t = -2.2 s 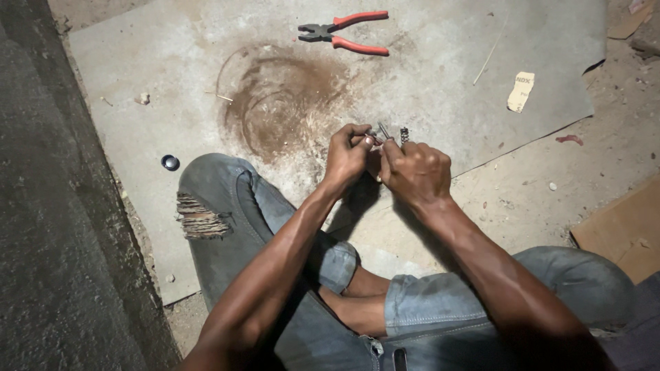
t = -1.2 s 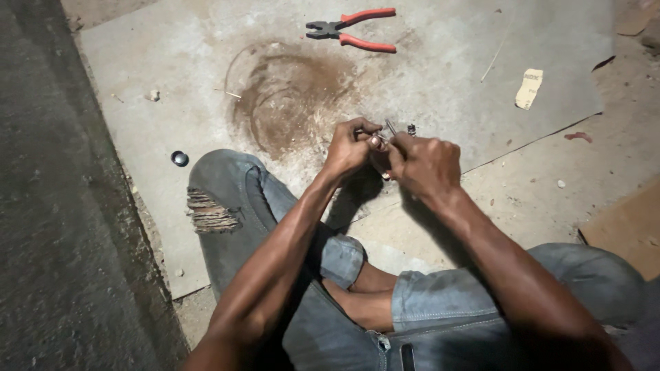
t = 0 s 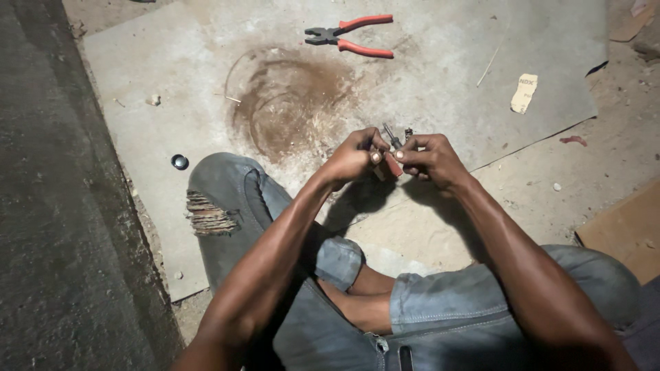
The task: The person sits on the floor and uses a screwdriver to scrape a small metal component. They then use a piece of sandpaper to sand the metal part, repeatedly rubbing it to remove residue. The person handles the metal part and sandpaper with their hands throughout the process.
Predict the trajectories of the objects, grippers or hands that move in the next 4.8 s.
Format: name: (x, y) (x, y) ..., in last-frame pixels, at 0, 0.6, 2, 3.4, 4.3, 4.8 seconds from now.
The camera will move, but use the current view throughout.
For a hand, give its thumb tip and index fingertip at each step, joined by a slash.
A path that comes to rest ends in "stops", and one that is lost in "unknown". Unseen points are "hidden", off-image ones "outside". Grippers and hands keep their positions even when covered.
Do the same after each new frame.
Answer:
small metal component: (374, 153) (381, 147) (359, 140) (340, 130) (344, 129) (362, 136)
yellow-handled screwdriver: (396, 156) (393, 146) (407, 128) (445, 135) (466, 150) (466, 150)
red sandpaper with cream backing: (391, 166) (391, 166) (391, 166) (391, 166) (390, 152) (412, 142)
left hand: (375, 157)/(383, 149) (370, 139)/(378, 153) (350, 128)/(365, 141) (332, 110)/(347, 120) (343, 110)/(351, 118) (390, 148)/(371, 140)
right hand: (399, 154)/(402, 161) (397, 144)/(395, 159) (409, 127)/(413, 148) (441, 141)/(441, 134) (391, 148)/(394, 134) (415, 137)/(416, 126)

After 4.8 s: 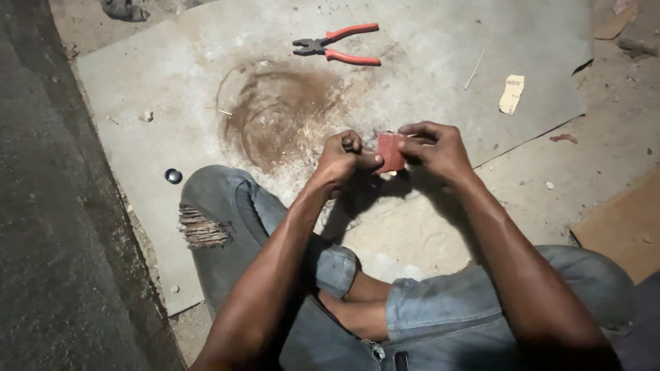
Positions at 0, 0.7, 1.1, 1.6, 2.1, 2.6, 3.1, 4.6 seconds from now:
small metal component: (349, 145) (348, 143) (348, 141) (347, 143) (345, 144) hidden hidden (367, 141)
red sandpaper with cream backing: (390, 153) (383, 154) (385, 157) (378, 157) (382, 155) (357, 146) (383, 157) (380, 148)
red sandpaper scrap: hidden hidden hidden hidden hidden (399, 139) (402, 195) (402, 195)
left hand: (377, 157)/(358, 149) (378, 151)/(348, 149) (377, 149)/(356, 147) (370, 141)/(349, 142) (374, 152)/(355, 148) (349, 144)/(345, 146) (382, 156)/(367, 158) (358, 150)/(370, 133)
right hand: (402, 145)/(402, 134) (400, 147)/(398, 124) (385, 155)/(386, 139) (380, 149)/(386, 144) (389, 154)/(391, 131) (383, 148)/(389, 125) (379, 147)/(378, 135) (376, 171)/(369, 160)

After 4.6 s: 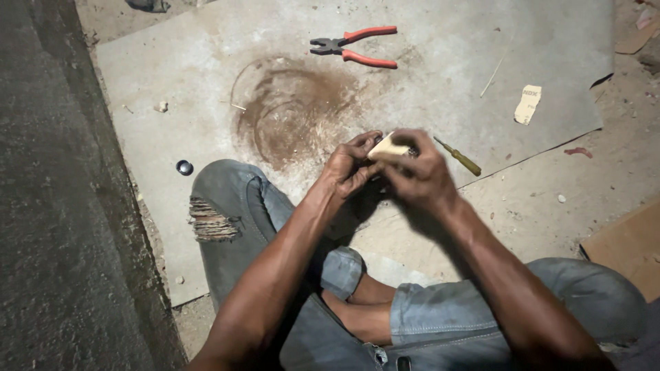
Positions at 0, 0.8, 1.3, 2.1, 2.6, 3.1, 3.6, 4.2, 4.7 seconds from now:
red sandpaper with cream backing: (389, 148) (398, 139) (392, 145) (411, 131) (390, 143) (389, 150) (378, 163) (393, 144) (378, 157)
left hand: (366, 150)/(378, 133) (372, 149)/(378, 134) (373, 153)/(380, 134) (372, 142)/(380, 134) (368, 151)/(375, 130) (369, 140)/(375, 131) (373, 140)/(379, 128) (370, 145)/(375, 130) (373, 137)/(378, 128)
right hand: (385, 172)/(378, 160) (389, 155)/(387, 150) (386, 162)/(382, 159) (403, 148)/(399, 141) (388, 166)/(385, 159) (383, 167)/(380, 163) (377, 181)/(368, 171) (392, 159)/(384, 156) (381, 179)/(373, 175)

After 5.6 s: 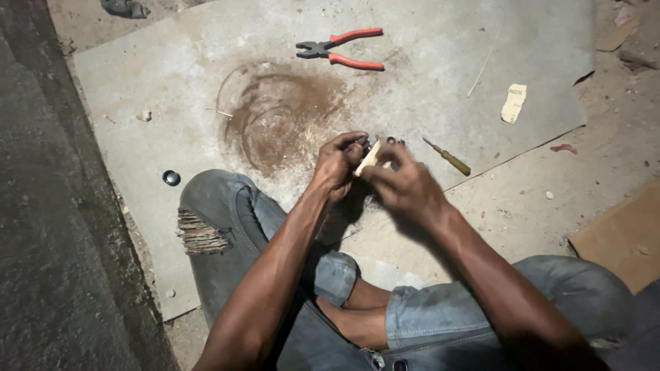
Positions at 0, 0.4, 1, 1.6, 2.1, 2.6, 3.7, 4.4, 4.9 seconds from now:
red sandpaper with cream backing: (370, 159) (367, 164) (375, 162) (392, 140) (366, 160) (375, 152) (363, 165) (369, 158) (386, 143)
right hand: (378, 180)/(368, 178) (374, 189)/(363, 177) (378, 181)/(376, 178) (397, 148)/(395, 138) (368, 183)/(358, 175) (378, 175)/(373, 172) (373, 185)/(357, 176) (375, 184)/(369, 175) (390, 169)/(383, 154)

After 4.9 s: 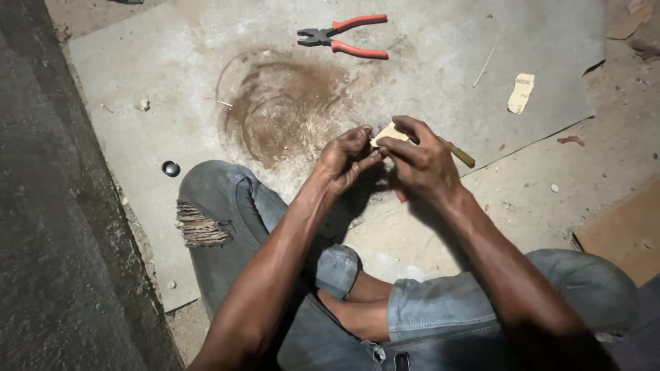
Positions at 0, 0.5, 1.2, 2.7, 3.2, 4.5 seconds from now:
small metal component: (370, 138) (368, 136) (366, 136) (369, 135) (367, 139) (360, 146)
red sandpaper with cream backing: (389, 135) (378, 148) (370, 155) (388, 135) (375, 149) (377, 148)
left hand: (361, 135)/(370, 131) (365, 137)/(373, 125) (366, 138)/(371, 124) (360, 136)/(365, 127) (361, 133)/(366, 124) (374, 156)/(365, 125)
right hand: (393, 162)/(386, 146) (386, 158)/(373, 153) (380, 180)/(366, 167) (385, 155)/(383, 145) (379, 168)/(371, 167) (377, 160)/(369, 150)

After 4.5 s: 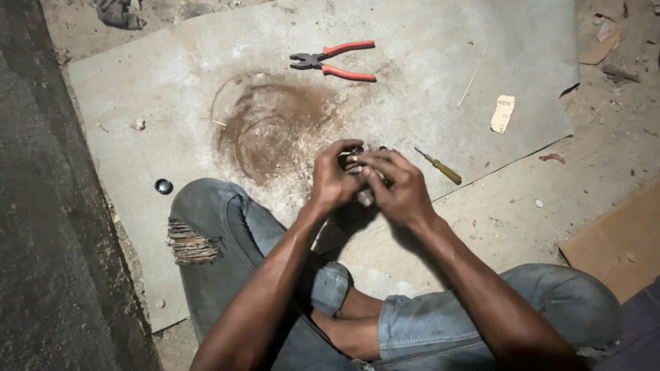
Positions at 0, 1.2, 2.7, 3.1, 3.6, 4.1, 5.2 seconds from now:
red sandpaper with cream backing: (369, 165) (365, 165) (367, 168) (359, 176) (412, 137) (362, 159) (375, 158)
left hand: (367, 172)/(358, 143) (370, 171)/(366, 147) (380, 179)/(362, 157) (379, 176)/(365, 158) (337, 147)/(365, 148) (347, 143)/(367, 151) (352, 143)/(369, 154)
right hand: (370, 176)/(361, 167) (375, 182)/(370, 185) (376, 183)/(369, 173) (369, 191)/(360, 183) (427, 131)/(422, 126) (367, 179)/(362, 168) (380, 174)/(372, 159)

